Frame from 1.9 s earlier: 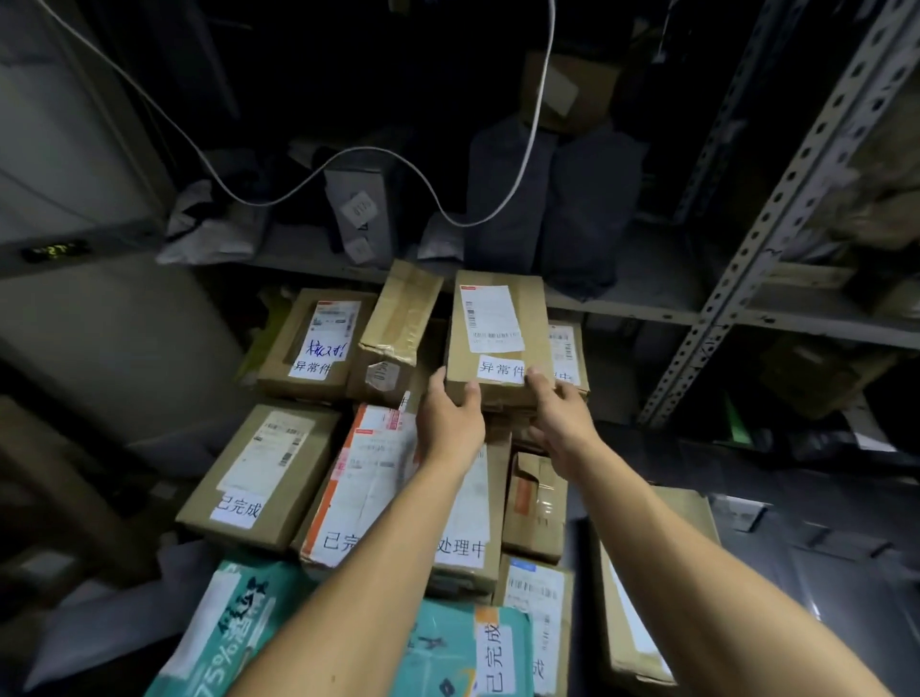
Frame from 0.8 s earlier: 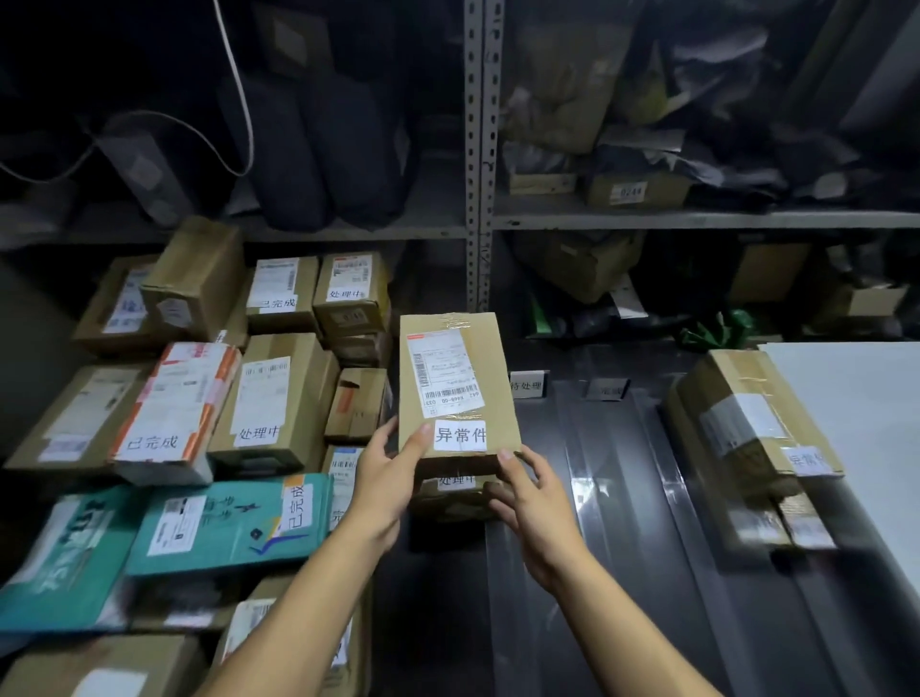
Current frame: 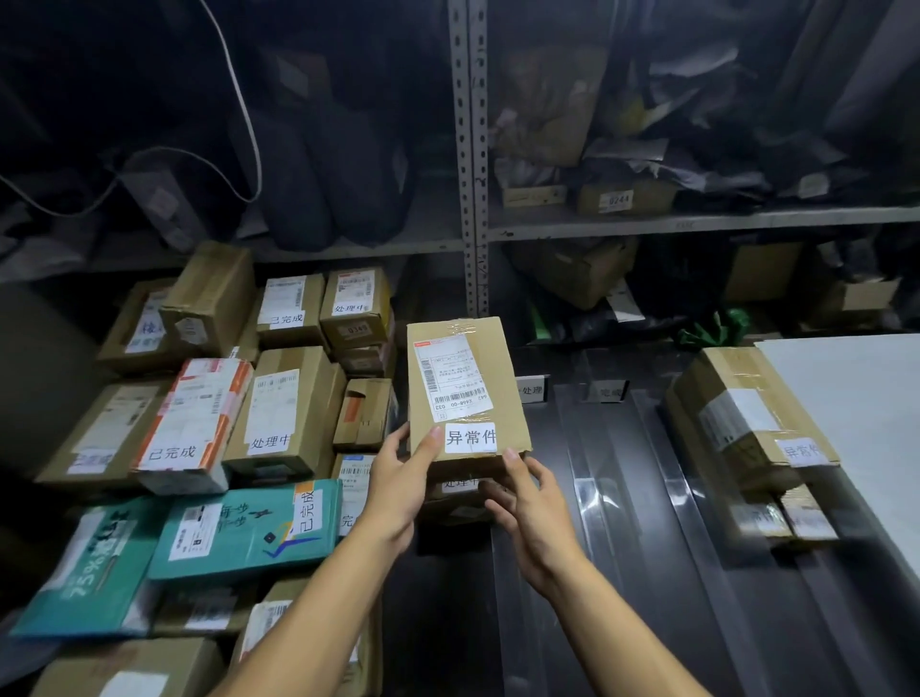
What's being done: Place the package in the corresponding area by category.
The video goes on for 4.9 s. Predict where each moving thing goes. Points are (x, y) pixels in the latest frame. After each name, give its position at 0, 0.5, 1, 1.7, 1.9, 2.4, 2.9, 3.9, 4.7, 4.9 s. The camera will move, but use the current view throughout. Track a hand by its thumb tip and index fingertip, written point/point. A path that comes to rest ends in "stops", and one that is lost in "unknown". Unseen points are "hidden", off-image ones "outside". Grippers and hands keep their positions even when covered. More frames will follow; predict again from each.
wide brown box labeled 异常件: (464, 392) (513, 392) (624, 413) (898, 563) (888, 596) (846, 621) (824, 628) (831, 624) stops
left hand: (443, 429)/(424, 419) (499, 427)/(480, 416) (631, 466)/(586, 447) (863, 536)/(880, 556) (820, 524)/(832, 567) (805, 530)/(808, 576) (786, 535)/(790, 584) (632, 420)/(631, 397) (243, 458)/(246, 442) (243, 457)/(246, 440)
right hand: (503, 450)/(510, 450) (555, 451)/(564, 451) (668, 479)/(679, 470) outside outside outside outside (679, 423)/(698, 382) (266, 421)/(311, 424) (269, 428)/(292, 433)

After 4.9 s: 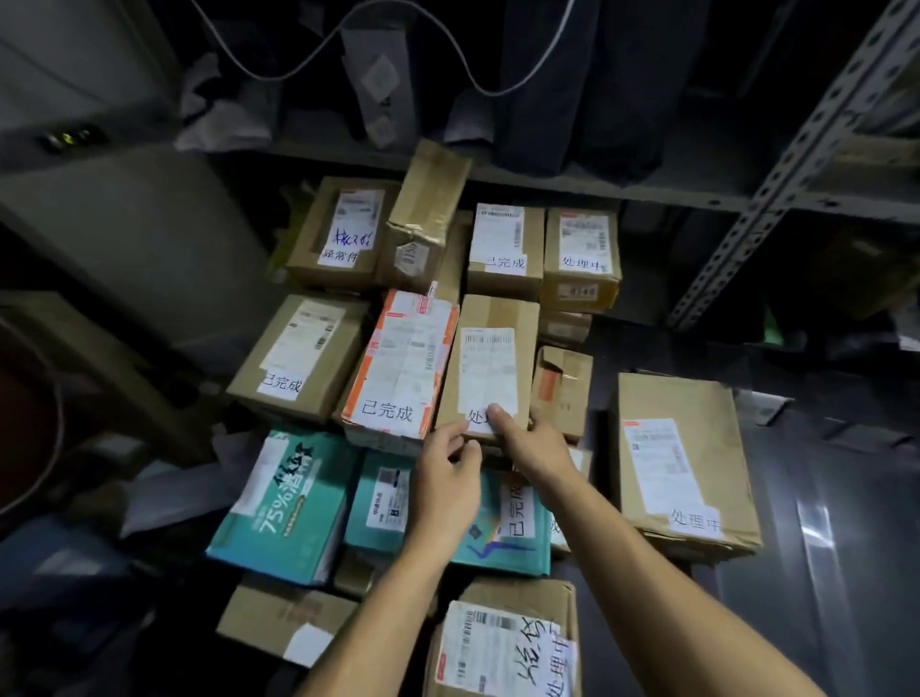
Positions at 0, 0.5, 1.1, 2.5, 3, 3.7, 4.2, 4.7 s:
long brown box labeled 处理中: (490, 371) (598, 381) (777, 468) (732, 446) (706, 439) (693, 439) stops
white box with orange edges: (401, 368) (401, 368) (401, 368) (401, 368) (401, 368) (401, 368) (412, 369) (579, 386)
left hand: (470, 440)/(468, 416) (561, 424)/(534, 403) (801, 528)/(744, 489) (676, 442)/(699, 449) (646, 435)/(671, 446) (434, 362)/(436, 341) (387, 394)/(384, 390) (582, 430)/(553, 399)
right hand: (490, 404)/(501, 409) (626, 427)/(616, 426) (889, 592)/(842, 572) (763, 518)/(762, 514) (718, 510)/(704, 515) (496, 392)/(492, 399) (425, 408)/(415, 396) (622, 451)/(615, 419)

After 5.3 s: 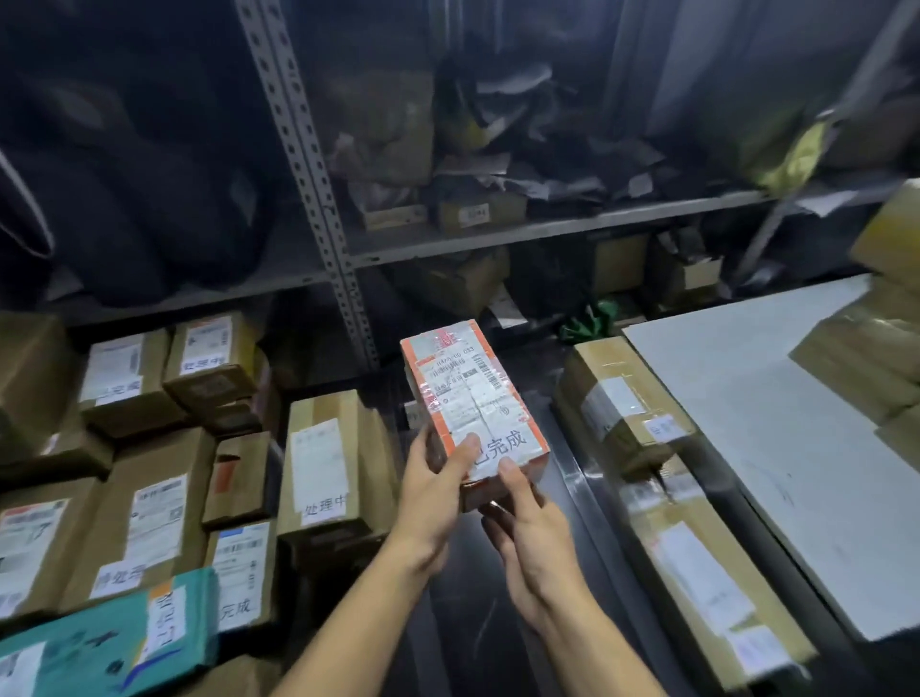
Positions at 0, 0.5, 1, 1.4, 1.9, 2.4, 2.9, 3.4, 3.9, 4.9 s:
white box with orange edges: (473, 405) (553, 396) (531, 427) (523, 438) (511, 435) stops
flat teal box labeled 已完成: (101, 647) (101, 647) (101, 647) (101, 647) (101, 647) (101, 647) (101, 647) (107, 657) (103, 652) (447, 445)
left hand: (480, 444)/(459, 418) (480, 399)/(494, 411) (456, 407)/(489, 431) (458, 417)/(489, 441) (446, 407)/(466, 407) (201, 466)/(197, 448) (52, 608)/(53, 596) (65, 612)/(74, 598) (51, 609)/(58, 593) (361, 402)/(350, 391)
right hand: (497, 466)/(486, 461) (572, 441)/(561, 447) (545, 465)/(542, 470) (535, 481)/(530, 490) (517, 420)/(525, 410) (235, 433)/(247, 414) (167, 585)/(215, 564) (180, 602)/(200, 597) (143, 623)/(193, 587) (501, 497)/(514, 476)

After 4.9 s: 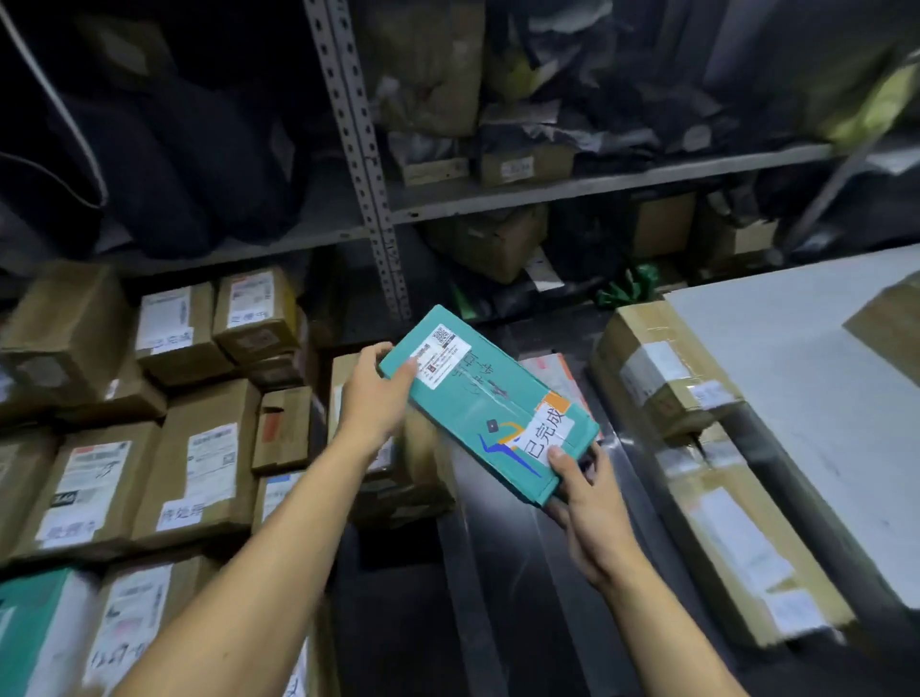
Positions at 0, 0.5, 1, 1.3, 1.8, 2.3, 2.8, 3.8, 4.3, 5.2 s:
long brown box labeled 处理中: (359, 424) (359, 424) (359, 424) (359, 424) (359, 424) (364, 406) (383, 414) (387, 460) stops
flat teal box labeled 已完成: (489, 402) (584, 390) (561, 392) (575, 388) stops
small yellow-taped box labeled 处理中: (257, 312) (257, 312) (257, 312) (257, 312) (257, 312) (257, 312) (257, 312) (256, 311) (267, 298) (471, 388)
left hand: (411, 355)/(398, 344) (501, 368)/(534, 391) (501, 381)/(527, 404) (523, 378)/(526, 385) (350, 404)/(352, 392) (281, 459)/(283, 443) (346, 441)/(340, 419) (184, 358)/(185, 346) (217, 320)/(236, 314) (446, 410)/(454, 389)
right hand: (548, 452)/(560, 433) (607, 434)/(624, 447) (591, 430)/(592, 438) (598, 434)/(596, 455) (391, 403)/(398, 386) (302, 435)/(355, 397) (371, 424)/(400, 402) (249, 307)/(282, 319) (285, 305)/(287, 309) (510, 422)/(511, 423)

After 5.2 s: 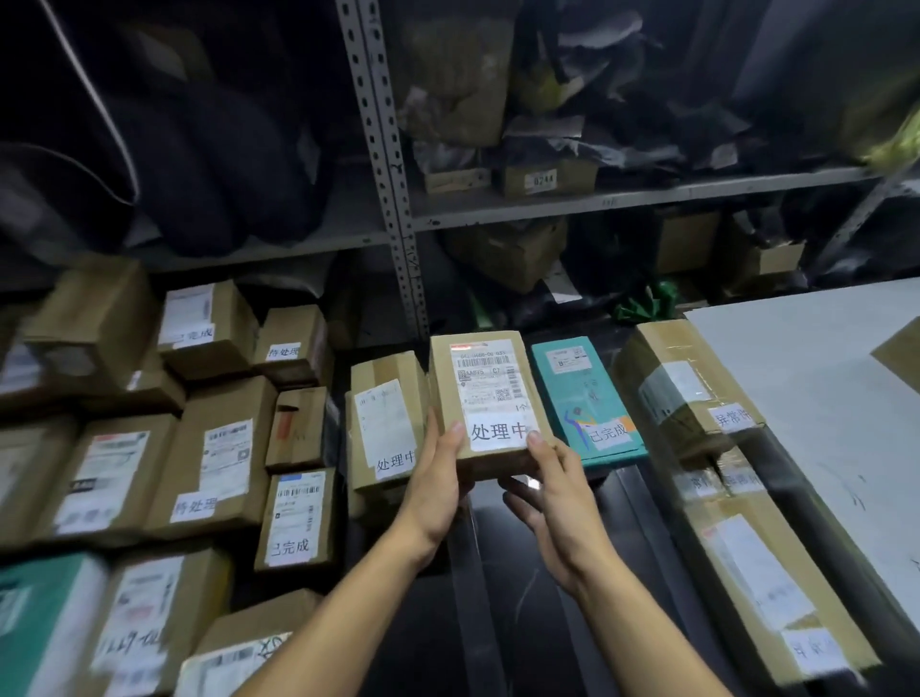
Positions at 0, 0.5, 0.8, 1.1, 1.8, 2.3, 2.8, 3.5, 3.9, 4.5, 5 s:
small yellow-taped box labeled 处理中: (487, 400) (396, 377) (376, 377) stops
small brown box labeled 已完成: (204, 328) (204, 328) (204, 328) (204, 328) (204, 328) (200, 315) (285, 297) (551, 370) (591, 370) (583, 354) (583, 355)
left hand: (463, 421)/(470, 400) (360, 401)/(382, 394) (349, 393)/(362, 392) (343, 394)/(353, 393) (166, 348)/(153, 339) (168, 332)/(162, 328) (242, 321)/(256, 309) (534, 388)/(526, 363) (585, 378)/(562, 368) (576, 364)/(571, 355) (525, 330)/(506, 310)
right hand: (526, 436)/(526, 437) (418, 407)/(435, 399) (392, 390)/(413, 380) (385, 394)/(412, 385) (220, 341)/(248, 330) (197, 317)/(211, 315) (284, 310)/(302, 295) (596, 422)/(599, 415) (640, 403)/(638, 389) (625, 371)/(620, 368) (575, 330)/(585, 306)

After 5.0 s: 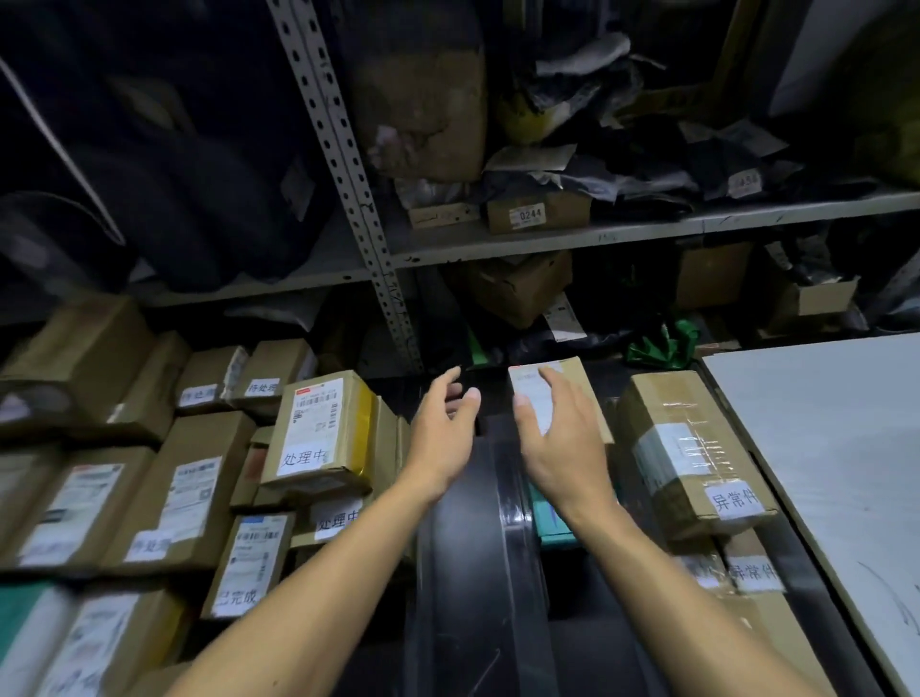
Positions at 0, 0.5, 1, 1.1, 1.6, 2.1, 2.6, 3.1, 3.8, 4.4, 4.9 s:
taped brown box with blue-marked label and 已完成 sticker: (72, 362) (72, 362) (72, 362) (91, 351) (92, 354) (55, 389) (116, 373) (264, 416) (499, 500) (550, 405) (561, 379)
left hand: (472, 390)/(458, 365) (179, 413)/(178, 390) outside outside (23, 430)/outside outside (84, 496)/outside (150, 484)/(171, 426) (445, 572)/(454, 511) (512, 439)/(498, 410) (535, 410)/(523, 386)
right hand: (521, 396)/(541, 366) (209, 433)/(226, 394) outside/(64, 358) outside/(65, 346) outside/(55, 344) outside/(0, 383) (11, 460)/(103, 386) (259, 479)/(225, 460) (556, 591)/(543, 560) (610, 456)/(591, 460) (609, 415)/(604, 409)

